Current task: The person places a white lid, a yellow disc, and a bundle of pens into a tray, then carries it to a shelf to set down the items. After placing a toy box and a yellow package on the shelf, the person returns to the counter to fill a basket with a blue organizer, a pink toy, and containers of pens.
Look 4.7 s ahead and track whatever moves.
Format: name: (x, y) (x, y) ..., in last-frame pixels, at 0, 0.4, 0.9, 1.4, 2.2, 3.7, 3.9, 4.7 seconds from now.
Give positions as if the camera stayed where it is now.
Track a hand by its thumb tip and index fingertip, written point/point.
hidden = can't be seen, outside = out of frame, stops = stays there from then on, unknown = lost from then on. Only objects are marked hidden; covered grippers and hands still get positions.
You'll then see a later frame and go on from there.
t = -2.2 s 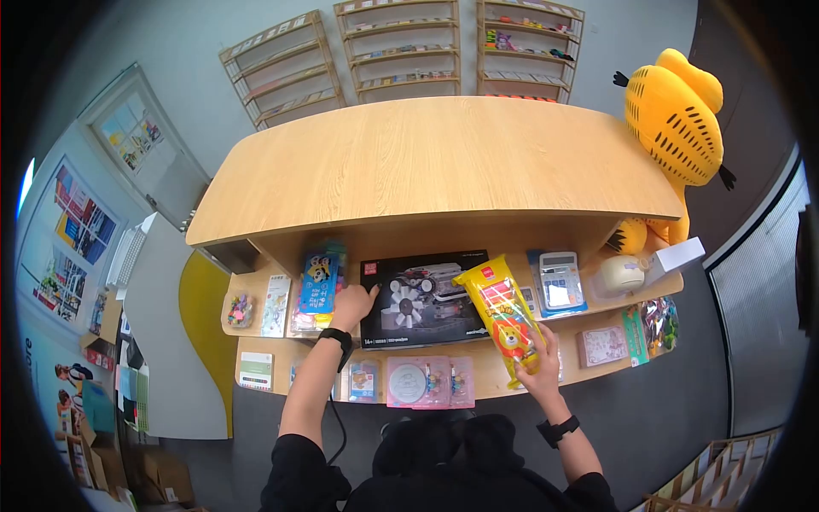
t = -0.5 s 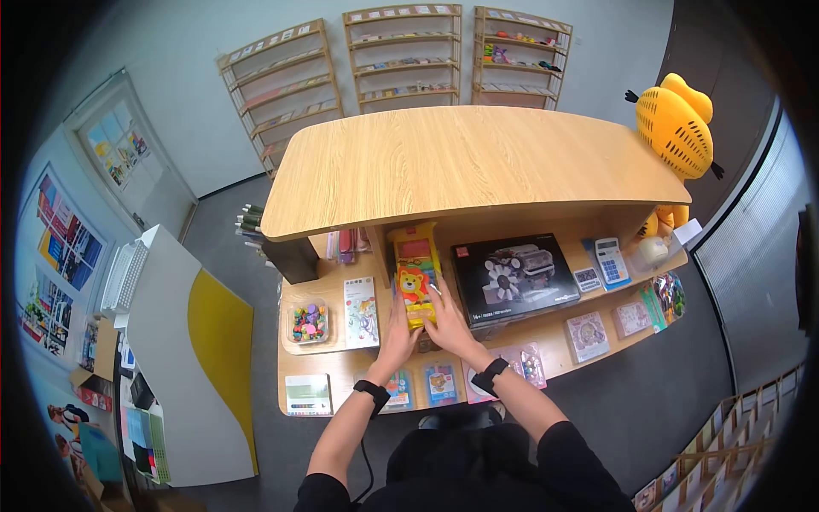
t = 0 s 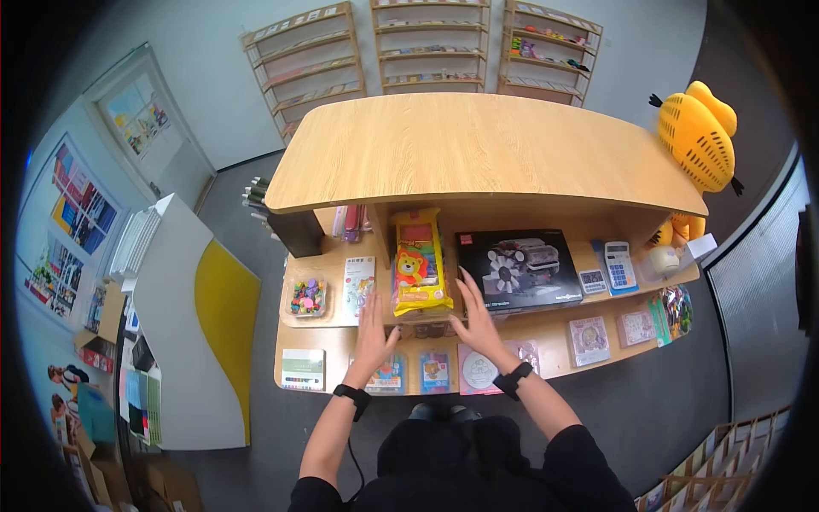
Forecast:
right hand: (453, 319)/(461, 280) (499, 321)/(500, 293) (502, 317)/(500, 292) (484, 374)/(479, 364) (270, 389)/(268, 388) (263, 234)/(265, 234) (286, 213)/(289, 213) (302, 205)/(308, 208)

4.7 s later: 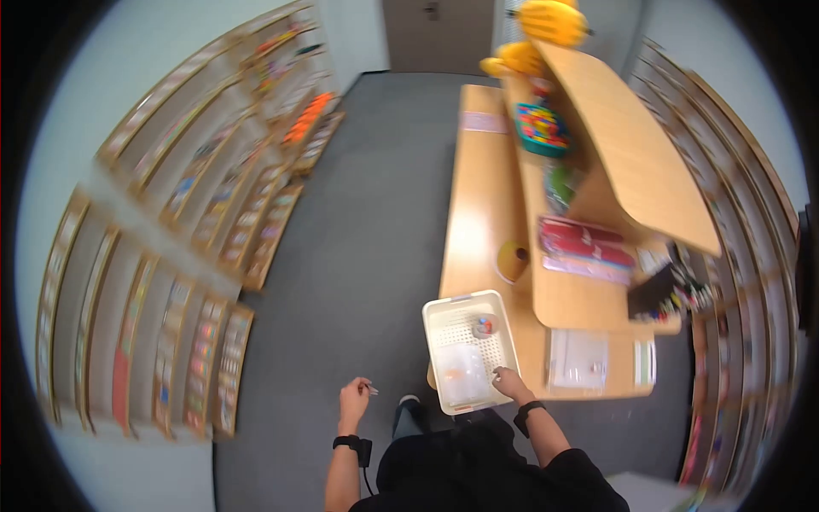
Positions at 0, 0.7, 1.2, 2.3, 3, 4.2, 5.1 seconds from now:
left hand: (364, 387)/(368, 382) (527, 478)/(527, 478) outside unknown
right hand: (493, 382)/(494, 374) outside outside outside unknown

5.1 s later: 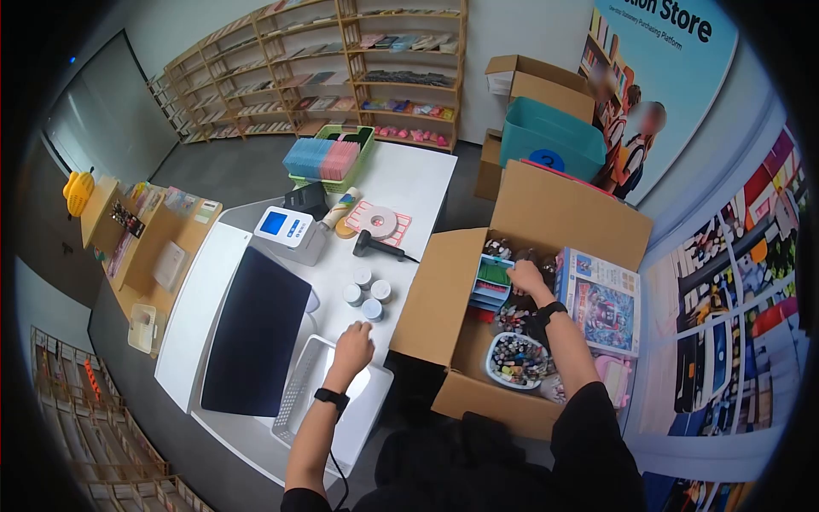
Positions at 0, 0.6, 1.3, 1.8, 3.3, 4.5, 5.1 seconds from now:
blue tiered organizer: (491, 284) (503, 269) (319, 376) (316, 367) (312, 359) stops
oval light blue tub of pens: (517, 360) (517, 360) (517, 360) (517, 360) (517, 360) (515, 360) (501, 346)
left hand: (368, 341)/(369, 330) (487, 291)/(485, 226) (325, 400)/(274, 370) (323, 385)/(288, 369) (508, 338)/(504, 337) (488, 353)/(483, 340) (470, 346)/(462, 334)
right hand: (508, 270)/(515, 284) (526, 245)/(534, 265) (313, 350)/(331, 355) (303, 345)/(314, 342) (593, 352)/(597, 347) (586, 355)/(590, 352) (552, 380)/(554, 365)

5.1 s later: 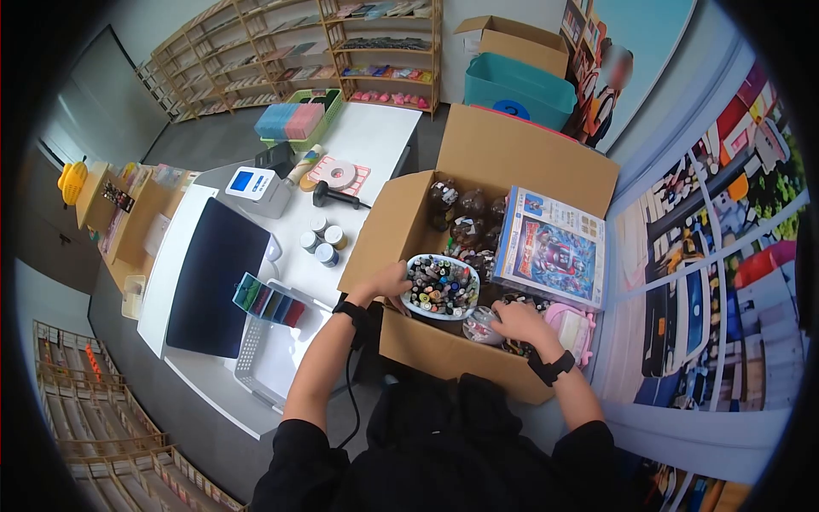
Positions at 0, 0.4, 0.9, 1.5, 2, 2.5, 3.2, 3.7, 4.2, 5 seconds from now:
oval light blue tub of pens: (440, 285) (446, 285) (285, 303) (248, 363) (268, 341) (258, 343) stops
clear round pen container: (481, 325) (495, 328) (378, 300) (305, 318) (317, 318) (307, 318) stops
blue Ultraman puzzle box: (552, 247) (552, 247) (552, 247) (552, 247) (552, 247) (552, 247) (552, 247) (555, 250) (553, 240) (565, 209)
left hand: (409, 284)/(403, 274) (415, 284)/(409, 275) (264, 328)/(262, 309) (256, 383)/(261, 384) (263, 366)/(263, 359) (239, 367)/(233, 365) (463, 276)/(463, 257) (509, 264)/(491, 270) (518, 258)/(509, 254) (526, 218)/(507, 221)
right hand: (494, 323)/(498, 309) (507, 326)/(498, 311) (396, 287)/(375, 285) (311, 308)/(302, 303) (325, 311)/(319, 302) (323, 314)/(320, 298) (538, 277)/(537, 269) (595, 291)/(609, 296) (599, 276)/(603, 293) (602, 251)/(604, 266)

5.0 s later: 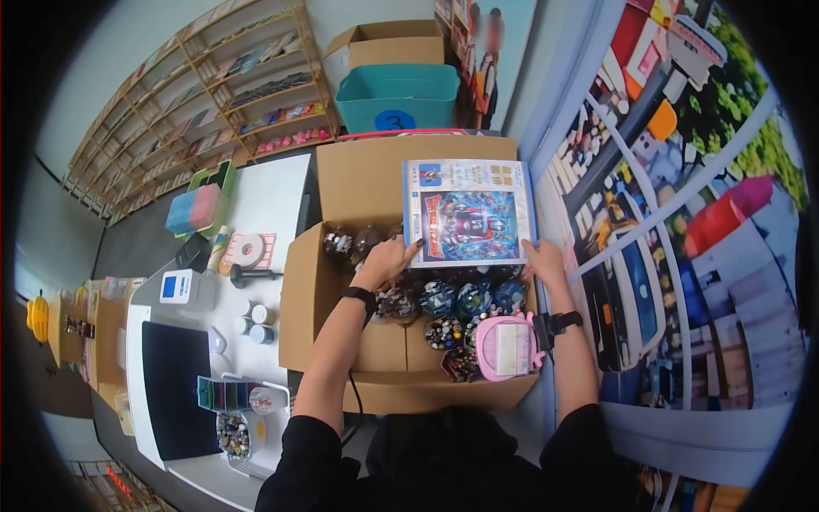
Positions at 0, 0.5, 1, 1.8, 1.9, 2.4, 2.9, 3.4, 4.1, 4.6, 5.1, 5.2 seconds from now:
pink toy with label: (507, 347) (507, 347) (508, 347) (422, 293) (393, 296) (279, 349) (250, 318) stops
cup of black, white and yellow pens: (444, 334) (444, 334) (444, 334) (444, 334) (444, 334) (444, 334) (444, 334) (444, 334) (444, 334) (441, 331) (421, 338) (393, 349)
left hand: (418, 244)/(404, 252) (420, 280)/(412, 271) (485, 334)/(472, 322) (394, 296)/(383, 280) (364, 304)/(354, 290) (255, 364)/(249, 357) (235, 337)/(229, 336) (241, 331)/(224, 332) (429, 343)/(431, 335) (425, 328)/(418, 324) (402, 345)/(394, 346) (367, 356)/(371, 344)
right hand: (522, 242)/(531, 253) (515, 292)/(524, 286) (519, 345)/(541, 352) (438, 279)/(465, 295) (405, 284)/(432, 296) (273, 336)/(300, 333) (258, 317)/(258, 297) (284, 296)/(282, 278) (496, 327)/(499, 323) (496, 327)/(498, 324) (465, 325)/(467, 317) (427, 335)/(427, 325)

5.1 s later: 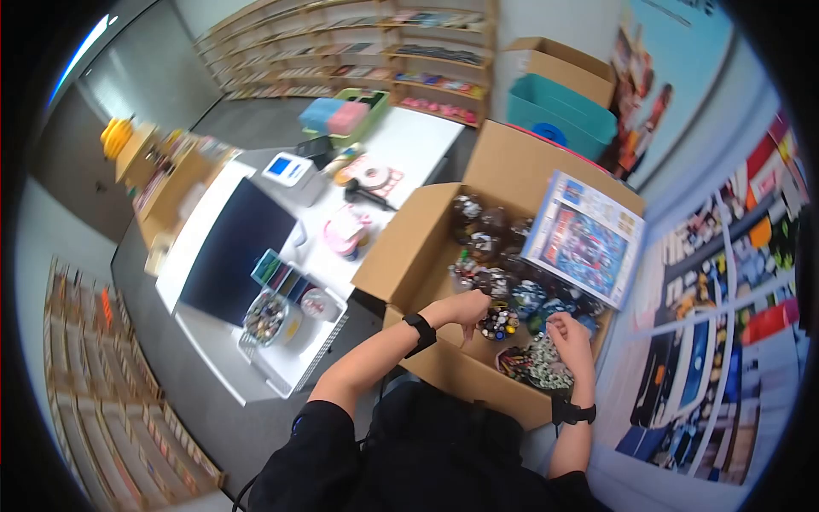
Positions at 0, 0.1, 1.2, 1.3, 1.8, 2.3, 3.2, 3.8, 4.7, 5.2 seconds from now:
cup of black, white and yellow pens: (498, 323) (478, 316) (293, 330) stops
clear cup of pens with green topper: (468, 273) (468, 273) (468, 273) (468, 273) (468, 273) (464, 278) (466, 271) (439, 256) (273, 362) (265, 354)
left hand: (479, 320)/(473, 317) (455, 309)/(461, 301) (281, 340)/(285, 331) (284, 339)/(288, 329) (296, 288)/(292, 279) (462, 305)/(453, 289) (467, 288)/(460, 261) (436, 279)/(425, 239) (286, 365)/(263, 362) (277, 355)/(252, 358)
right hand: (549, 326)/(552, 320) (518, 315)/(521, 308) (363, 320)/(366, 312) (373, 317)/(376, 309) (478, 320)/(483, 313) (534, 331)/(536, 322) (553, 323)/(557, 315) (478, 307)/(483, 276) (333, 342)/(320, 318) (372, 339)/(365, 317)

